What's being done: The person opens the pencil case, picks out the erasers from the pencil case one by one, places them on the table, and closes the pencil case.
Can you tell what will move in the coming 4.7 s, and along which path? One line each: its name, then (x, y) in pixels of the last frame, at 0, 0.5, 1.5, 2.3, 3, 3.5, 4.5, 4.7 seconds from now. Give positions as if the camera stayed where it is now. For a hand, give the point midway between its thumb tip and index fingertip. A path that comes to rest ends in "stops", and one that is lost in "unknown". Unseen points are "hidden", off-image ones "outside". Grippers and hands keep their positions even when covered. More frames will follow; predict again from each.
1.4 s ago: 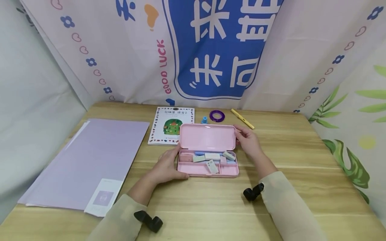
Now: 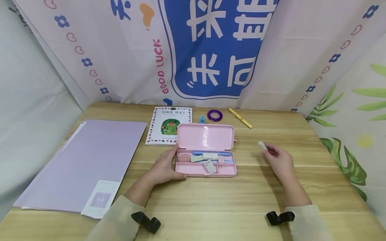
small pale green eraser: (262, 146) (288, 154) stops
light pink eraser: (221, 159) (221, 159) (221, 159) (247, 152) (279, 154) stops
right hand: (258, 147) (283, 153) (216, 162) (243, 153) (275, 157) (265, 153) (202, 165) (204, 164)

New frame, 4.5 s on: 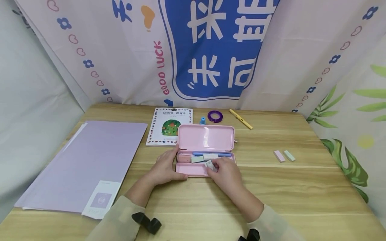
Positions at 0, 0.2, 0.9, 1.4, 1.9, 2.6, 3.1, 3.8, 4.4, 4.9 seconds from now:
white patterned eraser: (210, 165) (211, 164) (254, 153) (268, 157) stops
plain white eraser: (210, 157) (210, 157) (210, 157) (210, 157) (210, 157) (211, 157) (212, 157) (258, 157) stops
right hand: (203, 165) (205, 164) (249, 152) (264, 157) (256, 152) (208, 157) (210, 158) (254, 157) (236, 153) (195, 159)

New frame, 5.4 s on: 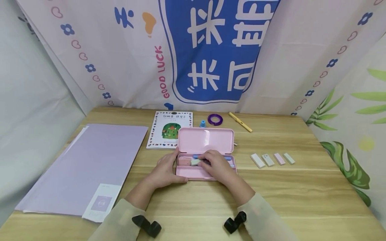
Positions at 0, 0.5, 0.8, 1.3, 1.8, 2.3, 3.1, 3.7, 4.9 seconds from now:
pale green eraser: (196, 162) (230, 153) (267, 157) (293, 171) stops
salmon pink eraser: (185, 162) (185, 162) (185, 162) (185, 162) (185, 162) (185, 162) (186, 160) (213, 156) (278, 174)
right hand: (193, 161) (227, 153) (262, 158) (288, 171) (254, 159) (190, 162) (183, 160) (209, 158) (272, 169)

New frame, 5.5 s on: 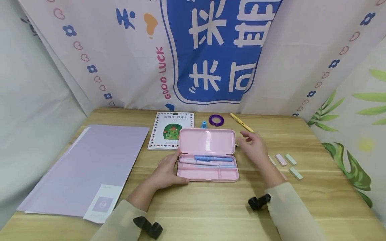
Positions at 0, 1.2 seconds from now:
pink pencil case: (207, 157) (207, 166)
right hand: (234, 136) (231, 167)

